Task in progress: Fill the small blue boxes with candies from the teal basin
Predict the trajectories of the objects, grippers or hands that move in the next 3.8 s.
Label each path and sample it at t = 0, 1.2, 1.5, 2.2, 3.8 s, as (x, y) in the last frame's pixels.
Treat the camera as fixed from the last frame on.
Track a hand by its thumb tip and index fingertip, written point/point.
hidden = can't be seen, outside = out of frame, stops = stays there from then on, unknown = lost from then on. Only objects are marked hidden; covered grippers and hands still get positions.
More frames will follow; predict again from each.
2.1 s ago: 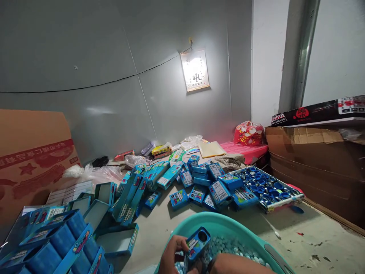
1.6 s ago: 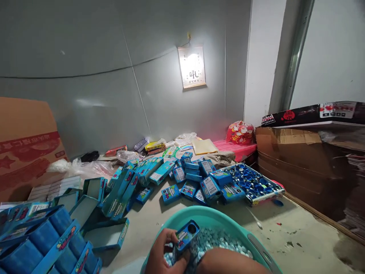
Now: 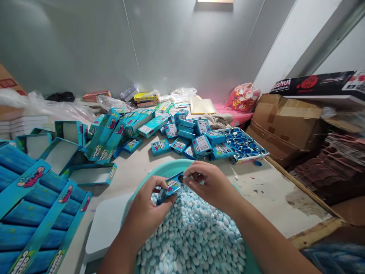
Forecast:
small blue candy box: (172, 187) (174, 187) (173, 187) (169, 181) (103, 221)
left hand: (172, 195)/(165, 191) (172, 195)/(165, 190) (172, 195)/(165, 190) (167, 192)/(160, 190) (84, 228)/(94, 213)
right hand: (187, 180)/(185, 183) (195, 179)/(182, 173) (197, 180)/(182, 177) (189, 173)/(183, 165) (181, 192)/(176, 199)

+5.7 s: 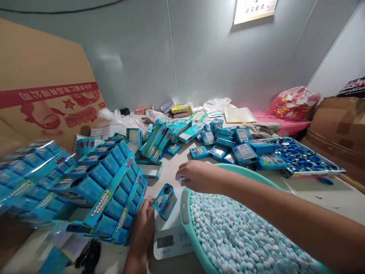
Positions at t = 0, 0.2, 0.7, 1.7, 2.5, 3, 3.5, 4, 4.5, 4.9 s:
right hand: (184, 183)/(180, 186) (171, 186)/(168, 190) (168, 191)/(158, 188) (213, 213)/(202, 205) (222, 209)/(216, 206) stops

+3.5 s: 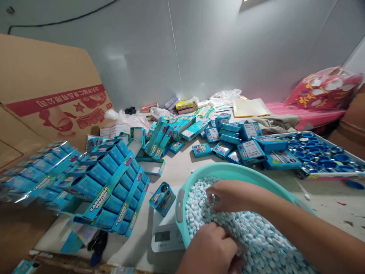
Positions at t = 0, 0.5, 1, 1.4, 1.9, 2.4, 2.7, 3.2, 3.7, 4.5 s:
left hand: (246, 270)/(244, 256) (241, 269)/(240, 252) (247, 267)/(242, 257) (253, 271)/(248, 268) (168, 190)/(171, 188) (163, 186)/(167, 186) (165, 186)/(166, 181) (215, 221)/(215, 216) (215, 217)/(218, 218) (184, 193)/(186, 188)
right hand: (216, 210)/(212, 204) (217, 210)/(212, 204) (215, 211)/(212, 204) (215, 210)/(213, 204) (218, 211)/(213, 203) (218, 212)/(213, 203) (219, 212)/(211, 202) (218, 211)/(211, 203) (223, 212)/(210, 200) (227, 214)/(210, 195)

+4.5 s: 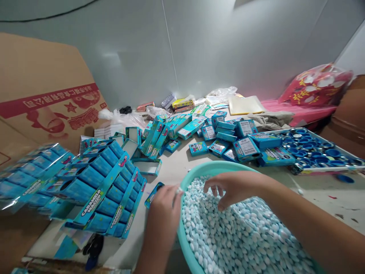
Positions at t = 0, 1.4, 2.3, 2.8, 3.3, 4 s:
left hand: (180, 193)/(182, 188) (202, 219)/(215, 212) (225, 231)/(228, 228) (189, 201)/(193, 196) (160, 184)/(161, 182) (160, 188)/(160, 188)
right hand: (222, 213)/(206, 194) (221, 207)/(207, 191) (218, 200)/(207, 190) stops

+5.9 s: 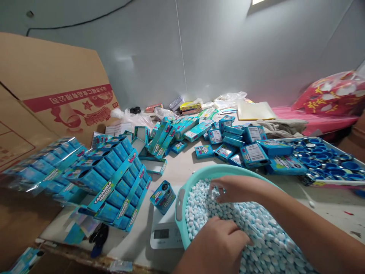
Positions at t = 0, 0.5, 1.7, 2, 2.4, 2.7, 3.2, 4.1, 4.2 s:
left hand: (243, 248)/(250, 246) (203, 214)/(215, 212) (203, 208)/(205, 201) outside/(257, 246) outside/(258, 262) (255, 272)/(253, 263) (187, 207)/(192, 202) (163, 181)/(164, 178) (160, 181)/(161, 177)

